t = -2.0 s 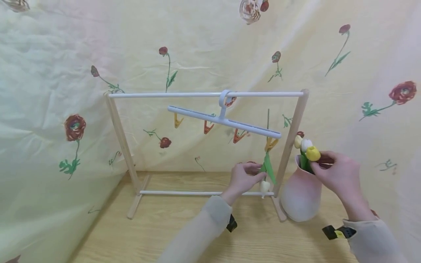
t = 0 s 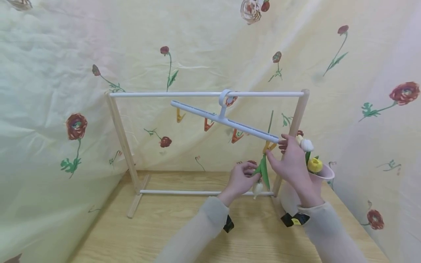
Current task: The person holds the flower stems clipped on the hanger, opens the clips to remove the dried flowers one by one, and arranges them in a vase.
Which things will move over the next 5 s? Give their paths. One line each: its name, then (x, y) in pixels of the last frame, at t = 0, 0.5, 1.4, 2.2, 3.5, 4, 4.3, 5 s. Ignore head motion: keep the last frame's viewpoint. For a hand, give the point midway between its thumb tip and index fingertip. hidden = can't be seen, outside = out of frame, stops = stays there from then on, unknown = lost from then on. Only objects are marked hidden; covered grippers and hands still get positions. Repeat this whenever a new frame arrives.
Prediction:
white tulip with green leaves: (263, 164) (264, 164) (266, 166) (245, 185) (224, 208) stops
left hand: (267, 172) (268, 173) (269, 175) (246, 191) (219, 207) (221, 208) stops
right hand: (281, 144) (279, 144) (280, 143) (279, 143) (276, 153) (246, 196) (238, 206) (240, 211)

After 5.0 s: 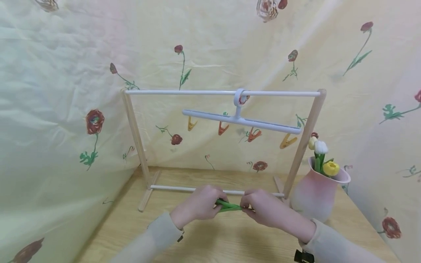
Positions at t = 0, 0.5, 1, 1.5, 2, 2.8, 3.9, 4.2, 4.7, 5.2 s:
white tulip with green leaves: (235, 207) (237, 201) (241, 194) (247, 178) (308, 124) (375, 101) (359, 129) (354, 140) (347, 152) (347, 160)
left hand: (231, 206) (234, 200) (233, 194) (235, 192) (250, 195) (273, 194) (309, 183) (311, 182) (320, 186) (317, 183)
right hand: (250, 212) (254, 205) (263, 199) (272, 185) (318, 136) (376, 112) (360, 140) (357, 151) (349, 164) (350, 171)

